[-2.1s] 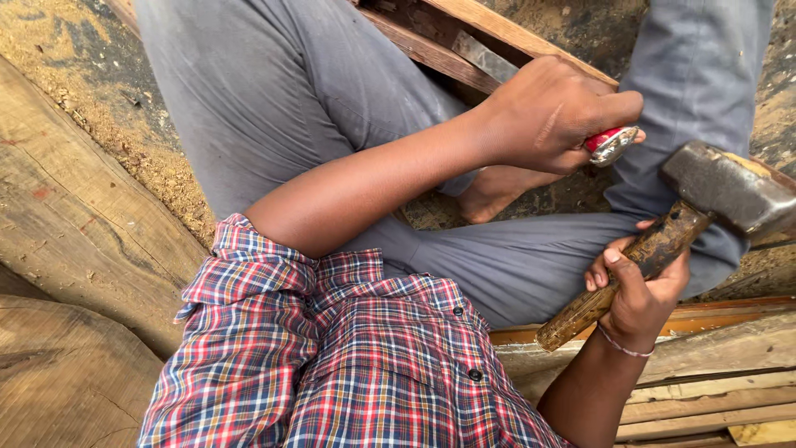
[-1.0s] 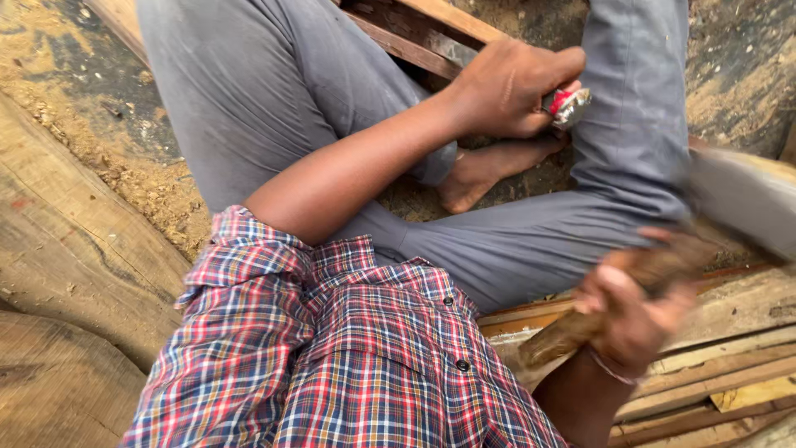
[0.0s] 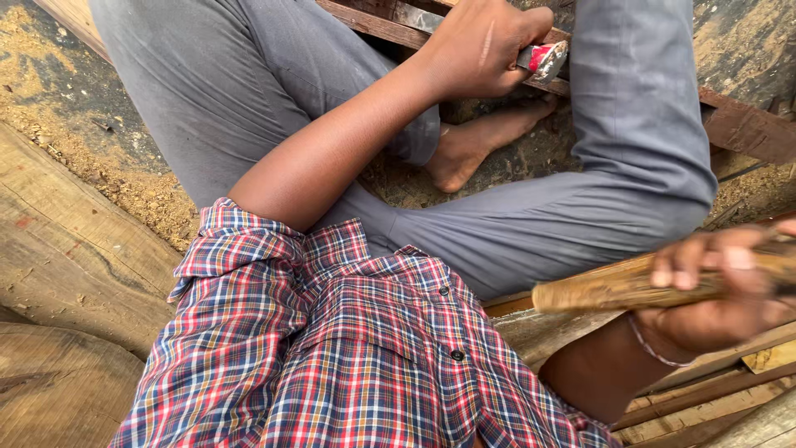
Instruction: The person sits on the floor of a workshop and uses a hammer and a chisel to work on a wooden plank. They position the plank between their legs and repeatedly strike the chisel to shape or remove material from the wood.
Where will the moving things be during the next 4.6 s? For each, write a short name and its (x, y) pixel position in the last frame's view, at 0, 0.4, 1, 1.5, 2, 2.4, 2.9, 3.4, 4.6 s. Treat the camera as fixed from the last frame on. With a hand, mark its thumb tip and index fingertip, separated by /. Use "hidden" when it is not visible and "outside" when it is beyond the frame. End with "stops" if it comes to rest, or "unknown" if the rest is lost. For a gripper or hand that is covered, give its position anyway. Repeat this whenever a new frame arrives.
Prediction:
wooden-handled hammer: (734, 276) (580, 155) (668, 191) (695, 215) (558, 158) (723, 231) (560, 156) (583, 199) (712, 232)
red-handled chisel: (529, 57) (531, 61) (529, 63) (527, 69) (520, 65) (524, 58) (518, 56) (522, 7) (530, 40)
left hand: (528, 59)/(531, 38) (531, 60)/(536, 34) (530, 62)/(538, 36) (517, 73)/(514, 57) (511, 71)/(506, 58) (519, 58)/(516, 42) (516, 61)/(513, 43) (526, 25)/(519, 9) (536, 45)/(517, 39)
right hand: (693, 235)/(742, 201) (546, 180)/(558, 150) (628, 183)/(638, 164) (660, 217)/(689, 190) (525, 174)/(538, 149) (709, 216)/(737, 194) (533, 173)/(548, 147) (548, 213)/(568, 190) (583, 192)/(631, 156)

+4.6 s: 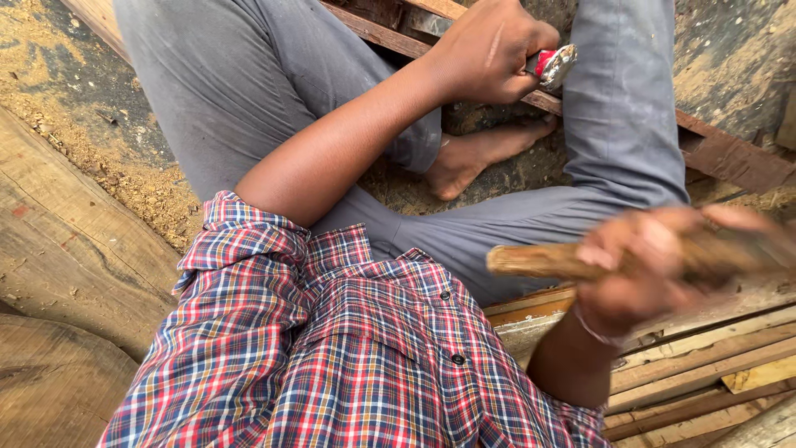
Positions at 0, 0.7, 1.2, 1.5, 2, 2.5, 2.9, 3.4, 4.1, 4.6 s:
wooden-handled hammer: (703, 255) (718, 264) (600, 187) (681, 205) (663, 209) (573, 163) (721, 255) (590, 161) (566, 155) (671, 232)
left hand: (544, 69)/(527, 61) (540, 68)/(528, 55) (546, 70)/(534, 57) (544, 65)/(533, 58) (535, 72)/(530, 59) (531, 74)/(525, 57) (530, 73)/(524, 54) (525, 82)/(519, 57) (519, 76)/(517, 55) (520, 72)/(520, 51)
right hand: (583, 211)/(630, 179) (651, 247)/(699, 229) (564, 200)/(589, 172) (633, 200)/(668, 187) (621, 215)/(646, 193) (541, 181)/(554, 156) (746, 231)/(746, 224) (568, 172)/(577, 148) (550, 158)/(549, 146) (685, 213)/(652, 211)

